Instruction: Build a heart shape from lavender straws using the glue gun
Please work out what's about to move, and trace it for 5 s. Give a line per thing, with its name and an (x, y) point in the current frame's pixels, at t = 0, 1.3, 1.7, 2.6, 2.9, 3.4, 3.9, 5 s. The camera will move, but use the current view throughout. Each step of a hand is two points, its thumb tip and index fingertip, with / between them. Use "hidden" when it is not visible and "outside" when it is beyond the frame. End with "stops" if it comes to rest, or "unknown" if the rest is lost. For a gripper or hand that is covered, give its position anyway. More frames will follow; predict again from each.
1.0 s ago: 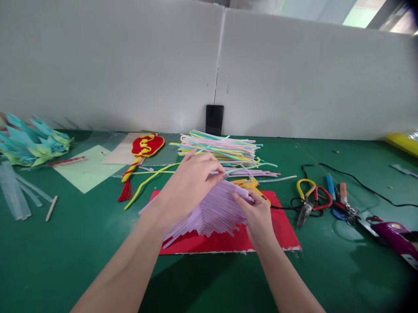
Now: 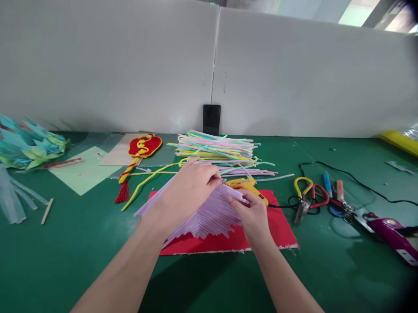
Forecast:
lavender straw heart: (206, 214) (205, 214) (204, 214) (204, 214) (204, 214) (203, 213) (203, 214) (201, 199)
left hand: (218, 177)/(216, 188) (220, 179)/(221, 187) (220, 177)/(221, 185) (224, 179)/(226, 187) (223, 179)/(225, 188) (216, 183)/(224, 182) (218, 185)/(225, 186) (201, 167)/(199, 166)
right hand: (225, 197)/(228, 197) (230, 192)/(229, 190) (232, 192)/(230, 189) (231, 192)/(228, 190) (231, 192)/(228, 191) (233, 191)/(237, 187) (233, 192)/(234, 192) (240, 185)/(232, 184)

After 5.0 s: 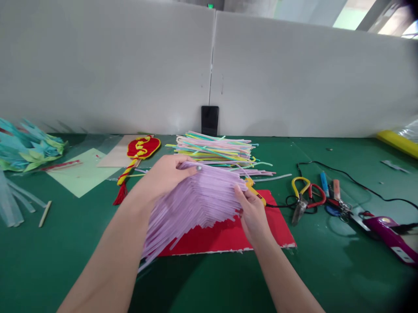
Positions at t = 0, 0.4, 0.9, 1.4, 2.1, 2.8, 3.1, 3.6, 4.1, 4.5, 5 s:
lavender straw heart: (199, 200) (194, 213) (196, 215) (196, 216) (196, 215) (195, 215) (198, 218) (196, 220) (181, 176) (219, 178) (220, 177)
yellow glue gun: (251, 186) (245, 186) (246, 187) (277, 169) (272, 184) stops
red board: (219, 233) (219, 233) (219, 233) (219, 233) (219, 233) (226, 237) (225, 241) (219, 234) (215, 227) (214, 232) (214, 232)
left hand: (199, 169)/(197, 168) (202, 185)/(197, 185) (201, 193)/(196, 190) (200, 193)/(197, 190) (201, 193)/(197, 190) (200, 193)/(197, 189) (200, 195)/(197, 191) (198, 197)/(195, 193) (172, 168)/(172, 158) (235, 218)/(251, 208) (190, 184)/(198, 184)
right hand: (237, 186)/(230, 184) (256, 192)/(260, 191) (255, 198)/(258, 202) (286, 188)/(290, 187) (282, 194)/(284, 195) (232, 207)/(239, 188) (232, 207)/(238, 188) unknown

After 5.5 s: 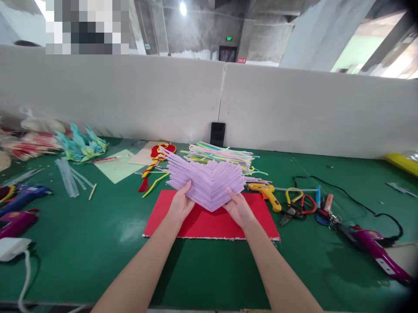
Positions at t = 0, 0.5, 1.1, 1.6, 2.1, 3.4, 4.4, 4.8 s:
lavender straw heart: (208, 183) (209, 184) (221, 175) (234, 173) (205, 168) (214, 175) (222, 199) (221, 199)
left hand: (193, 181)/(193, 174) (193, 182)/(193, 174) (170, 176)/(185, 169) (214, 197)/(205, 174) (205, 189)/(199, 178) (202, 186)/(201, 179) (194, 186)/(192, 182) (191, 185)/(191, 178)
right hand: (228, 187)/(225, 181) (229, 188)/(228, 181) (240, 186)/(242, 176) (244, 183)/(248, 172) (213, 207)/(216, 184) (239, 185)/(240, 175) (247, 191)/(249, 188) (247, 191)/(250, 189)

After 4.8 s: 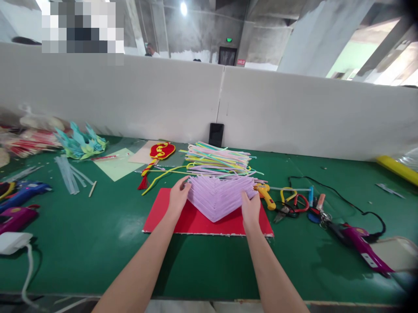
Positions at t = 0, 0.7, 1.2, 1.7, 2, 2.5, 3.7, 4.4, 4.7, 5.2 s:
lavender straw heart: (218, 197) (214, 198) (214, 198) (217, 199) (217, 199) (217, 199) (217, 199) (213, 197) (213, 195) (211, 190)
yellow glue gun: (265, 192) (265, 192) (265, 192) (262, 191) (277, 186) (284, 193) stops
single lavender straw: hidden hidden hidden hidden hidden hidden hidden (204, 146) (218, 157) (227, 179)
left hand: (190, 183)/(190, 177) (189, 188)/(190, 181) (189, 188)/(190, 181) (206, 197)/(206, 186) (206, 197)/(206, 186) (206, 197)/(206, 186) (206, 198)/(206, 185) (223, 216)/(226, 200) (223, 213)/(226, 198) (222, 207)/(223, 192)
right hand: (243, 190)/(246, 188) (246, 191)/(248, 187) (246, 193)/(250, 187) (265, 194)/(267, 198) (282, 192)/(283, 194) (286, 196)/(290, 202) (229, 169)/(227, 170) (222, 157)/(219, 156) (228, 164)/(225, 163) (230, 182)/(228, 182)

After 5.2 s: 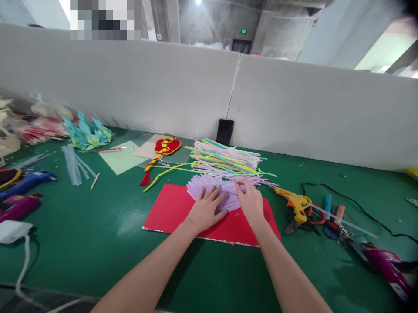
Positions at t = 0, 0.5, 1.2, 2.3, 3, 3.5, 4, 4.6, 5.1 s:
single lavender straw: (234, 182) (237, 193) (232, 201) (242, 204) (234, 201) (235, 202) (237, 202) (234, 199) (232, 203)
left hand: (227, 212)/(229, 195) (221, 205)/(219, 192) (228, 206)/(232, 202) (226, 205)/(224, 202) (225, 204)/(222, 200) (225, 206)/(222, 199) (224, 201)/(220, 198) (221, 198)/(216, 195) (226, 204)/(221, 200)
right hand: (238, 185)/(236, 184) (253, 199)/(251, 189) (243, 201)/(238, 197) (234, 206)/(230, 205) (235, 203)/(233, 201) (237, 203)/(236, 204) (237, 203)/(235, 204) (237, 202)/(234, 204) (234, 205)/(231, 206)

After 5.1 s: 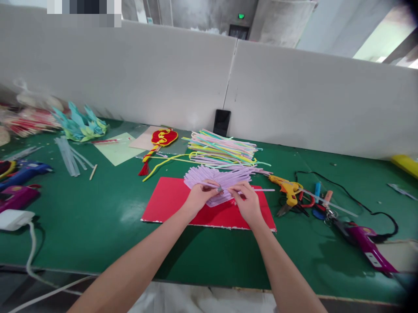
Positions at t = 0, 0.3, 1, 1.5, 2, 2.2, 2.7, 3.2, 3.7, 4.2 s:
left hand: (222, 190)/(218, 187) (224, 192)/(220, 188) (221, 189)/(218, 186) (217, 183)/(219, 183) (222, 189)/(224, 186) (222, 190)/(223, 187) (221, 191)/(225, 188) (222, 191)/(223, 188) (216, 182)/(216, 183) (213, 179)/(214, 178)

